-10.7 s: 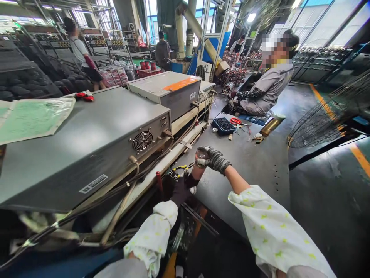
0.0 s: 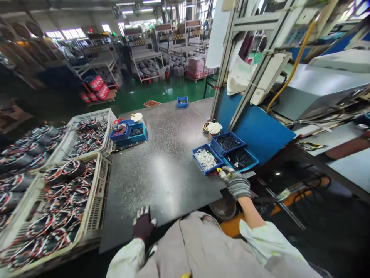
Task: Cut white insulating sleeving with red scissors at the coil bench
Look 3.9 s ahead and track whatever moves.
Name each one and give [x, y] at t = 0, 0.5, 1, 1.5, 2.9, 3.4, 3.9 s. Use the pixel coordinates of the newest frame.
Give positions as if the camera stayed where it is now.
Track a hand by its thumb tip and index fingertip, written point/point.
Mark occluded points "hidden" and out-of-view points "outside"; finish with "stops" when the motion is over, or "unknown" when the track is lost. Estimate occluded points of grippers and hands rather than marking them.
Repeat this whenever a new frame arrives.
small yellow-handled cutter: [220, 171] [215, 169] [204, 159] [209, 166] [202, 164] stops
left hand: [151, 220]/[146, 207] [152, 221]/[147, 208] [152, 223]/[147, 209] [153, 223]/[148, 209] [159, 232]/[154, 212] [150, 227]/[145, 213] [151, 230]/[146, 214]
right hand: [222, 172]/[224, 169] [216, 171]/[218, 167] [206, 162]/[207, 159] [216, 168]/[218, 165] unknown

